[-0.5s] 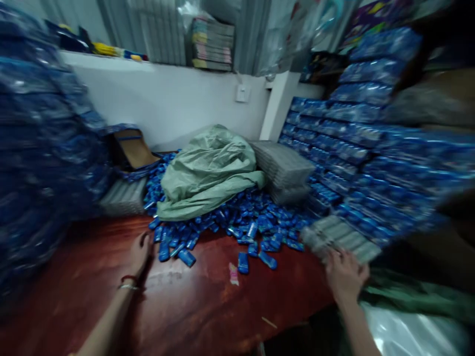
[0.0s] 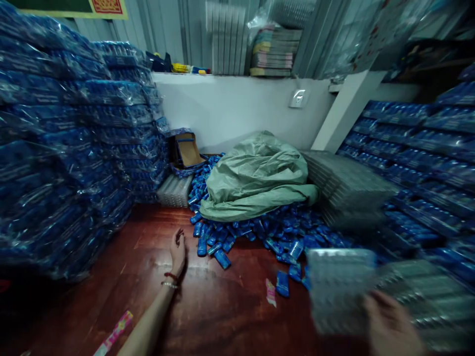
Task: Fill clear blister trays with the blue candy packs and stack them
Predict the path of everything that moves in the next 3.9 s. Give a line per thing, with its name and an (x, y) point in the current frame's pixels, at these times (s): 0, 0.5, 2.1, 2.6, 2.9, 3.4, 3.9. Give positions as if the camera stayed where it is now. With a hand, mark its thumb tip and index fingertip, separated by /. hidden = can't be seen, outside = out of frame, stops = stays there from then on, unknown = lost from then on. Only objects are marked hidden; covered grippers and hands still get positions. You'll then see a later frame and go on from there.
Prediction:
clear blister tray: (308, 291) (206, 285) (213, 284) (194, 279) (155, 283) (159, 274) (149, 286)
clear blister tray: hidden hidden hidden hidden (171, 228) (142, 216) (142, 216)
left hand: (182, 235)/(182, 229) (192, 269)/(199, 255) (218, 276)/(211, 259) (199, 271)/(194, 260) (157, 274)/(158, 274) (161, 264)/(160, 259) (147, 278)/(152, 278)

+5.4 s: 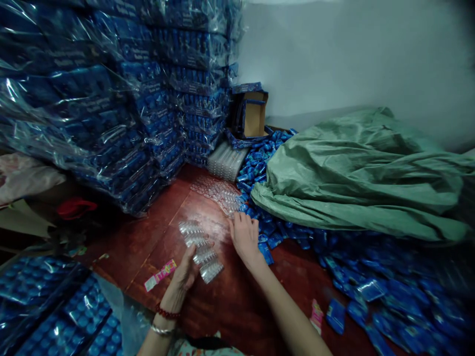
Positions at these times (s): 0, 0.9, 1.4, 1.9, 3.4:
clear blister tray: (200, 250) (188, 254) (164, 253) (175, 251) (267, 296)
clear blister tray: hidden hidden (163, 212) (208, 184) (208, 184)
left hand: (197, 244)/(205, 240) (190, 248)/(183, 231) (151, 245)/(160, 232) (177, 248)/(180, 236) (259, 319)/(269, 297)
right hand: (232, 220)/(232, 222) (193, 259)/(193, 263) (182, 218)/(180, 218) (178, 263)/(179, 272) (276, 244)/(272, 232)

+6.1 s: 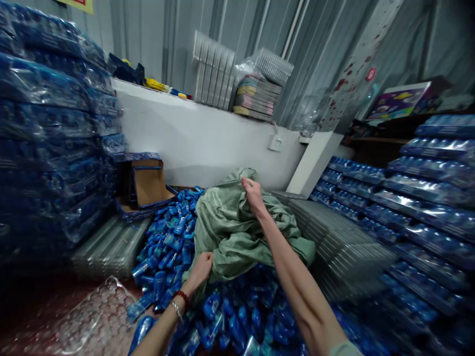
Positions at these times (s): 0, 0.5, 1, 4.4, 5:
green woven sack: (245, 227) (259, 245) (253, 260) (262, 223) (249, 219)
right hand: (244, 174)/(241, 187) (242, 286)/(253, 303) (226, 330)/(231, 342) (308, 196)/(296, 197) (250, 298)/(243, 266)

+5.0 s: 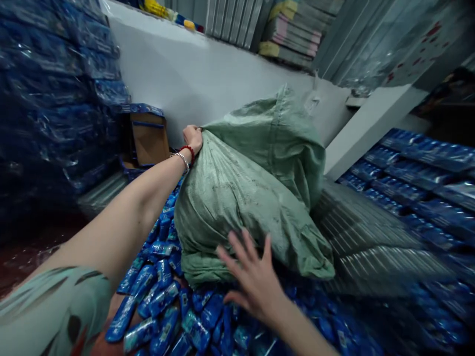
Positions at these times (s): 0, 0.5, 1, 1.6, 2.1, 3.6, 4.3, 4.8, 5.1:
green woven sack: (252, 193) (258, 184) (257, 182) (261, 169) (254, 178) (249, 170) (245, 168) (251, 159) (247, 150)
left hand: (199, 129)/(201, 132) (203, 194)/(189, 173) (207, 234)/(203, 212) (210, 164)/(212, 165) (200, 157)/(204, 155) (192, 167)/(197, 164) (192, 166)/(195, 165) (198, 163)/(203, 163) (205, 156)/(207, 157)
right hand: (232, 270)/(229, 239) (250, 211)/(240, 200) (247, 220)/(243, 218) (252, 156)/(247, 159) (239, 243)/(243, 224) unknown

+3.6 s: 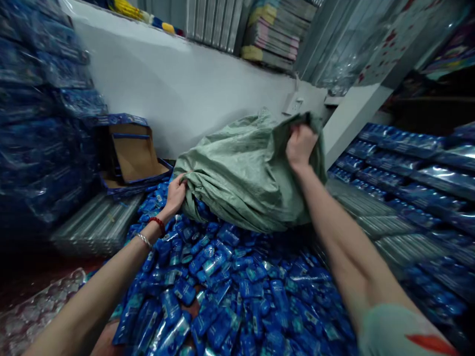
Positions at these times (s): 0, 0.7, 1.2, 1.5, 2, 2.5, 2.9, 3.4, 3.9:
green woven sack: (249, 176) (246, 175) (250, 165) (243, 155) (242, 162) (244, 163) (255, 187) stops
left hand: (187, 179)/(192, 175) (188, 179)/(192, 177) (194, 175)/(199, 174) (201, 166)/(202, 167) (181, 168)/(186, 173) (187, 174)/(184, 175) (174, 243)/(174, 224) (144, 333)/(156, 311) outside

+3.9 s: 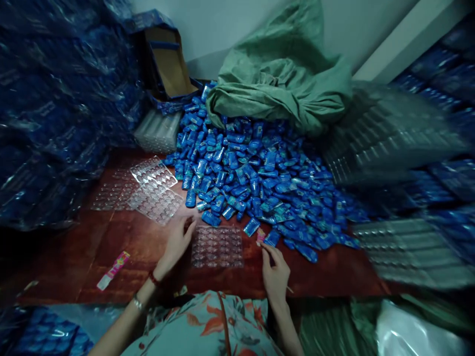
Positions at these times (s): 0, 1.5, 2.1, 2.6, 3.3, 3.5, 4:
blue candy pack: (272, 238) (268, 239) (269, 241) (259, 242) (234, 237) (233, 237) hidden
blue candy pack: hidden hidden hidden (247, 200) (218, 230) (223, 234) hidden
left hand: (196, 223)/(197, 218) (207, 222)/(213, 210) (225, 209)/(227, 204) (240, 208)/(248, 207) (211, 236)/(219, 228) (210, 240)/(224, 232) (219, 249)/(227, 247)
right hand: (265, 249)/(259, 243) (273, 244)/(265, 233) (271, 240)/(274, 237) (259, 243)/(262, 238) (247, 248)/(233, 235) (248, 248)/(232, 235) (236, 246)/(227, 236)

